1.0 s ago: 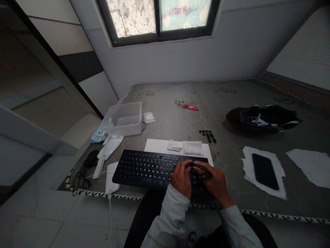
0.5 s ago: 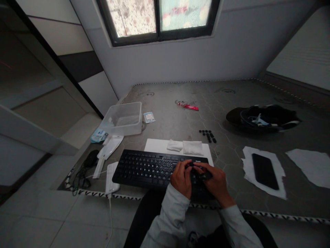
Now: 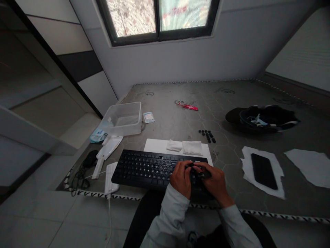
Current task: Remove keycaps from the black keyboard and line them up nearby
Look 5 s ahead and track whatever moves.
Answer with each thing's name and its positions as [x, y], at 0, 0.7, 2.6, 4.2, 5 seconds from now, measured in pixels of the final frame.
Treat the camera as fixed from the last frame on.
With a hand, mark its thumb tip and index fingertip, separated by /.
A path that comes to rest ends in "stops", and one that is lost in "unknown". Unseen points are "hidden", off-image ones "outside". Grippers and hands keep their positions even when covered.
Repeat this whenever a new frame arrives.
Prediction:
black pry tool: [202, 172] [202, 170] hidden [206, 134] [205, 133]

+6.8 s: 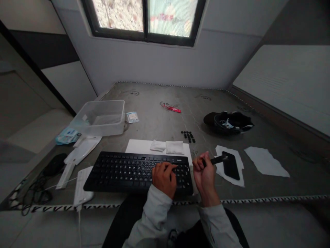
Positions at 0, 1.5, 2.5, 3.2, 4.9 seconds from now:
black pry tool: [216, 161] [196, 171] [201, 182] [204, 173] [193, 179]
left hand: [171, 171]/[176, 167] [171, 176]/[179, 178] [178, 180]/[180, 179] [178, 180]/[180, 178] [175, 179]/[179, 178]
right hand: [206, 151]/[201, 158] [185, 163]/[184, 173] [189, 170]/[186, 181] [194, 164]/[192, 175] [180, 170]/[180, 180]

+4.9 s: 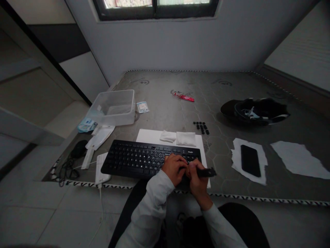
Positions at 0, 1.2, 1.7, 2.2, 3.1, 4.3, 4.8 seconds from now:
black pry tool: [205, 173] [207, 175] [222, 177] [222, 170] [208, 164] [207, 170] [207, 170]
right hand: [190, 163]/[190, 172] [193, 164]/[193, 176] [206, 164]/[204, 177] [214, 159]/[209, 172] [198, 156]/[194, 167] [193, 162]/[193, 172] [192, 163]/[193, 175]

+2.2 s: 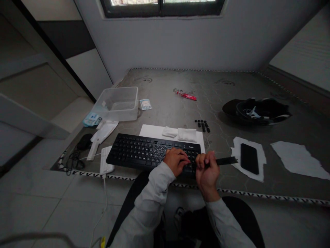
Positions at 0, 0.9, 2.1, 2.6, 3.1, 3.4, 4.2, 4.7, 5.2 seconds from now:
black pry tool: [221, 162] [208, 157] [206, 162] [206, 163] [212, 168] [221, 162] [198, 154] [197, 153] [196, 152]
left hand: [188, 162]/[190, 163] [187, 162]/[189, 164] [186, 161]/[188, 161] [186, 165]/[189, 165] [189, 168]/[190, 164] [191, 168]/[189, 163] [186, 154]/[189, 150] stops
right hand: [213, 152]/[208, 164] [198, 149]/[194, 160] [193, 154]/[193, 164] [192, 155]/[193, 167] [199, 157]/[198, 170] [209, 153]/[207, 166] [189, 152]/[188, 152] stops

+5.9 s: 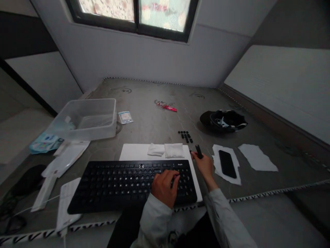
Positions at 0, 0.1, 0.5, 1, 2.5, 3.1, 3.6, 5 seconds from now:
black pry tool: [199, 152] [198, 150] [191, 143] [189, 138] [186, 139] stops
right hand: [193, 152]/[194, 155] [191, 150]/[192, 153] [188, 144]/[190, 145] [186, 140]/[188, 141] [184, 141]/[186, 141] [185, 141]/[186, 142] [185, 141]/[187, 141] [185, 144]/[185, 139]

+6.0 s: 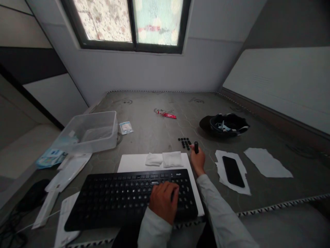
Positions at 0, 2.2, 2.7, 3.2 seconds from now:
black pry tool: [196, 148] [251, 224] [250, 233] hidden
left hand: [175, 188]/[178, 189] [166, 205]/[172, 198] [170, 206]/[173, 199] [173, 209]/[176, 201]
right hand: [193, 146]/[191, 147] [243, 210]/[233, 217] [241, 220]/[230, 223] unknown

